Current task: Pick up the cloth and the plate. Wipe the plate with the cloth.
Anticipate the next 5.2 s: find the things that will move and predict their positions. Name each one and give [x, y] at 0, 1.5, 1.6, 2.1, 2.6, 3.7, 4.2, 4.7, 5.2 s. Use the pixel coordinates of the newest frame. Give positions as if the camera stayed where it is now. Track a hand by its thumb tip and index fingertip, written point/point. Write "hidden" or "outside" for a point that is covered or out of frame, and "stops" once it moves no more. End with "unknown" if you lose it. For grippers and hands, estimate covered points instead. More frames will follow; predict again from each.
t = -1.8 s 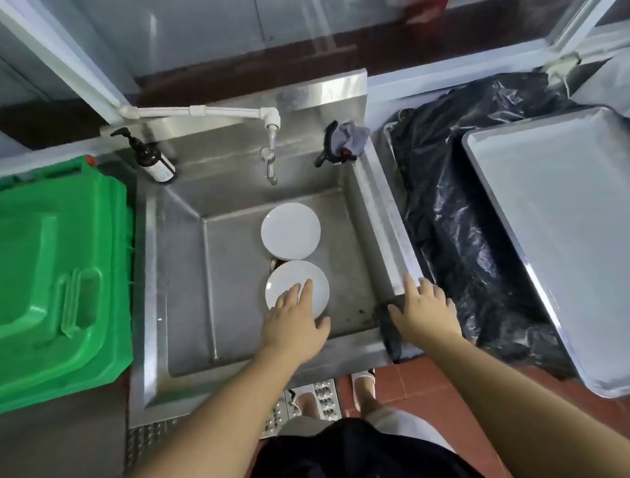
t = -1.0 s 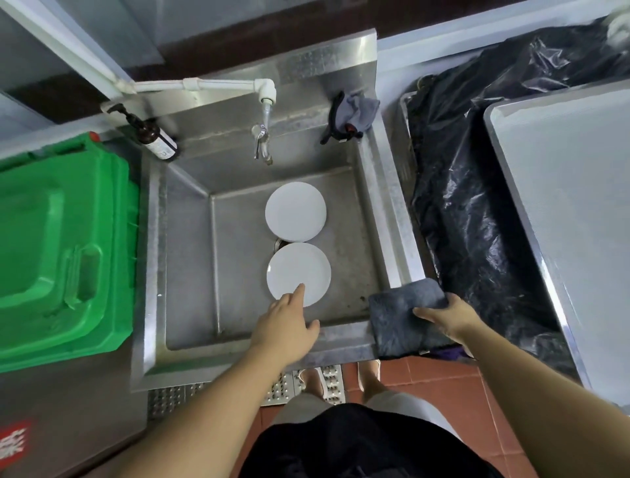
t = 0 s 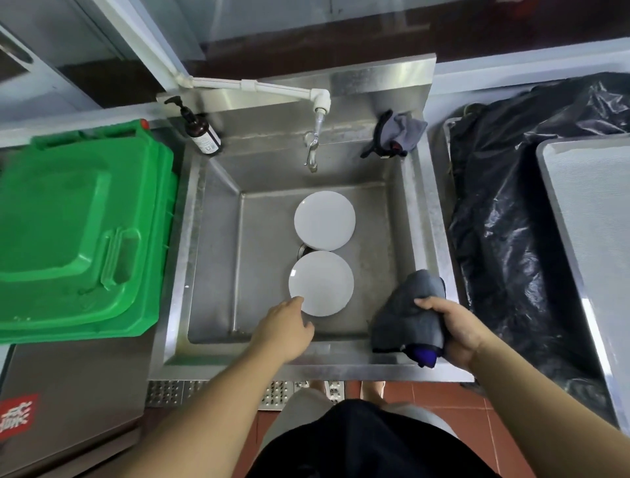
dark gray cloth: [409, 317] [375, 267] [373, 267] [374, 270] [379, 277] [381, 218] [288, 119] [237, 147] outside
white round plate: [321, 284] [321, 284] [321, 284] [322, 283] [317, 281] [283, 235] [259, 163] [233, 105] [243, 108]
left hand: [307, 319]/[302, 301] [295, 283]/[292, 290] [294, 284]/[290, 287] [293, 284]/[290, 288] [291, 290]/[287, 287] [268, 275]/[261, 248] [253, 218]/[235, 149] [229, 176]/[199, 92] [218, 178]/[189, 73]
right hand: [414, 307]/[402, 306] [378, 260]/[376, 260] [375, 260]/[374, 260] [377, 264]/[374, 262] [382, 271]/[379, 266] [376, 185]/[380, 182] [246, 165]/[253, 131] [218, 169]/[227, 107] outside

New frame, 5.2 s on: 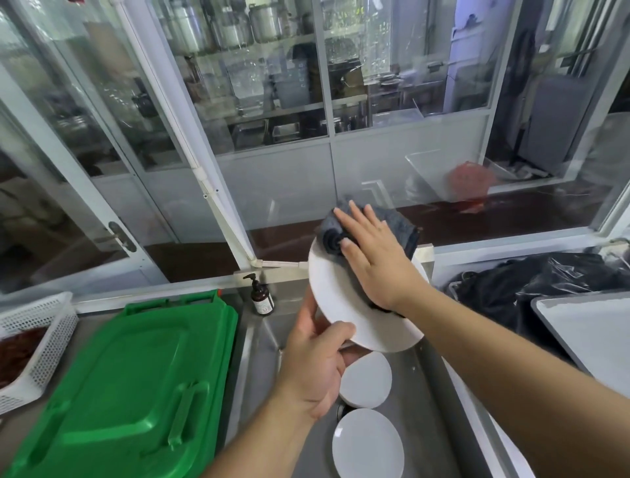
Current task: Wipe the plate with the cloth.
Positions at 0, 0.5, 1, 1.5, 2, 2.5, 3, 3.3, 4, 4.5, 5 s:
dark gray cloth: [372, 241] [362, 293] [364, 243] [388, 268] [395, 276] [376, 294] [395, 274] [376, 292] [397, 287] [398, 279] [390, 288]
white round plate: [366, 291] [345, 262] [367, 285] [345, 264] [349, 274] [344, 253] [347, 274] [344, 254] [352, 273] [353, 271] [355, 262]
left hand: [354, 328]/[343, 277] [349, 305]/[332, 259] [360, 322]/[347, 271] [343, 315]/[324, 261] [325, 296]/[320, 269] [333, 282]/[335, 258] [305, 286]/[314, 276] [340, 292]/[335, 260] [326, 295]/[329, 273] [313, 279]/[322, 268] [340, 292]/[339, 276]
right hand: [344, 238]/[337, 208] [355, 279]/[348, 257] [347, 247]/[332, 215] [392, 234]/[381, 230] [388, 257]/[387, 257] [379, 275]/[371, 273] [391, 254]/[387, 257] [377, 275]/[371, 275] [396, 270]/[389, 268] [400, 263]/[393, 261] [392, 272]/[387, 268]

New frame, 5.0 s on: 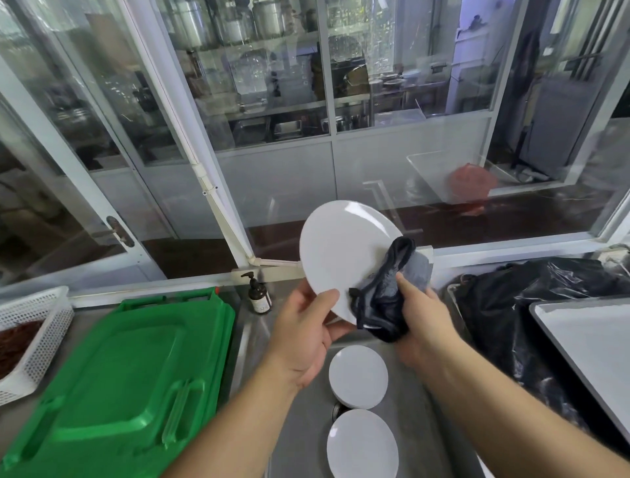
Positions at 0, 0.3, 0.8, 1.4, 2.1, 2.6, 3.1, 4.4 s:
dark gray cloth: [389, 291] [393, 292] [399, 292] [398, 293] [380, 301] [360, 244] [364, 269] [395, 283]
white round plate: [354, 263] [353, 269] [357, 280] [350, 278] [361, 275] [381, 295] [352, 261] [380, 269]
left hand: [338, 294]/[337, 278] [337, 299]/[334, 278] [323, 300]/[317, 262] [305, 284]/[315, 270] [340, 299]/[331, 261] [350, 304]/[346, 262] [340, 300]/[328, 254] [372, 326]/[367, 265]
right hand: [391, 275]/[387, 270] [395, 278]/[391, 273] [402, 274]/[400, 270] [399, 275]/[396, 271] [374, 304]/[372, 265] [353, 252]/[345, 205] [360, 266]/[352, 253] [412, 224]/[369, 245]

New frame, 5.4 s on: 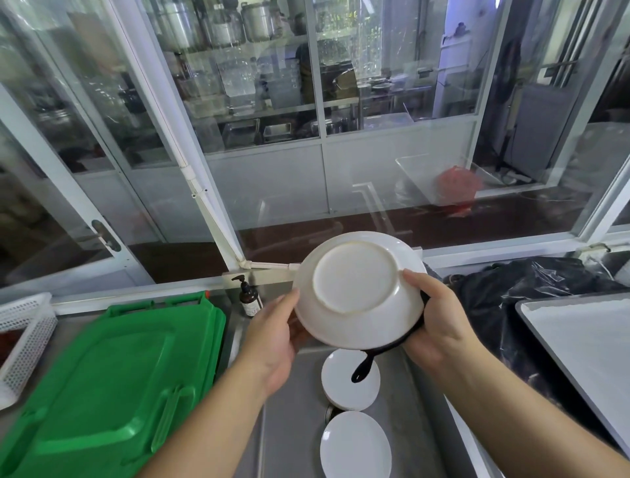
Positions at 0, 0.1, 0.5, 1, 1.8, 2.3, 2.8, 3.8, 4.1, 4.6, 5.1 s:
dark gray cloth: [394, 344] [392, 348] [425, 309] [377, 270] [370, 281] [357, 308] [358, 285] [392, 302] [381, 313] [383, 305] [403, 306]
white round plate: [359, 290] [357, 294] [351, 294] [357, 294] [364, 295] [360, 291] [350, 282] [348, 280] [340, 276] [345, 265] [349, 293]
left hand: [300, 292]/[305, 292] [308, 299]/[312, 295] [306, 299]/[311, 283] [325, 300]/[332, 280] [340, 296]/[345, 274] [337, 296]/[342, 275] [332, 286]/[336, 264] [324, 301]/[332, 276] [323, 301]/[328, 274] [343, 314]/[345, 290] [312, 284]/[316, 267]
right hand: [400, 274]/[392, 262] [397, 279]/[387, 268] [416, 285]/[402, 276] [364, 305]/[354, 269] [368, 256]/[368, 219] [349, 309]/[344, 261] [352, 245]/[356, 215] [404, 260]/[389, 269] [396, 271]/[386, 290] [398, 259]/[374, 270] [403, 259]/[390, 275]

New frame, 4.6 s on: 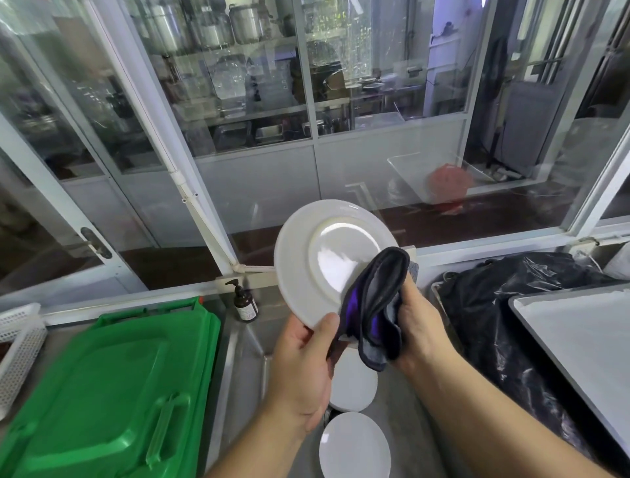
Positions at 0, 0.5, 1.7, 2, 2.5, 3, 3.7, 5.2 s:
dark gray cloth: [376, 306] [396, 307] [383, 322] [399, 315] [384, 312] [412, 309] [408, 316] [370, 298]
white round plate: [337, 268] [342, 296] [346, 292] [348, 300] [350, 282] [362, 298] [358, 300] [347, 290]
left hand: [336, 317]/[337, 293] [303, 289]/[308, 270] [345, 324]/[350, 308] [307, 293]/[311, 272] [333, 311]/[329, 284] [318, 305]/[325, 276] [331, 309]/[329, 281] [350, 312]/[358, 289]
right hand: [390, 260]/[367, 271] [395, 260]/[383, 276] [403, 279]/[376, 292] [397, 269]/[386, 290] [403, 269]/[382, 281] [408, 263]/[393, 282] [405, 276]/[393, 290] [360, 298]/[362, 259]

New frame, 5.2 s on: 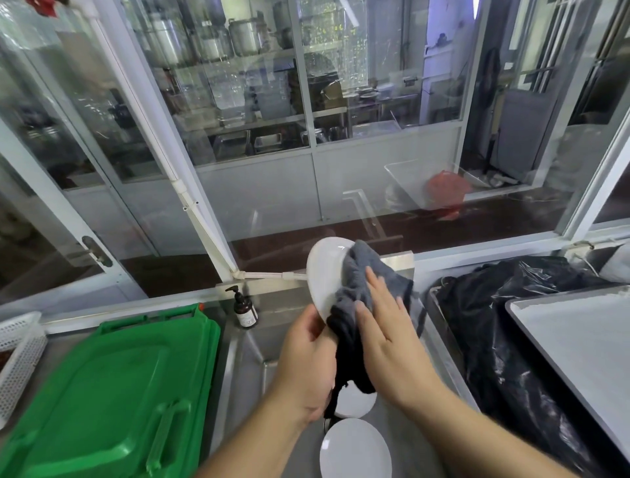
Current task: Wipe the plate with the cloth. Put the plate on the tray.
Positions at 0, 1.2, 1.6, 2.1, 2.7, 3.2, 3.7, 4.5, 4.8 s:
dark gray cloth: [366, 301] [383, 323] [404, 362] [452, 385] outside outside hidden hidden hidden
white round plate: [345, 293] [364, 296] [362, 309] [384, 337] [502, 386] outside outside hidden outside
left hand: [348, 314]/[355, 292] [358, 358]/[375, 334] [360, 357]/[387, 314] [320, 333]/[330, 328] [425, 346]/[441, 350] [618, 466]/[628, 463] outside outside outside
right hand: [357, 300]/[358, 263] [394, 253]/[360, 277] [392, 310]/[387, 308] [425, 333]/[420, 332] [586, 412]/[584, 418] outside unknown

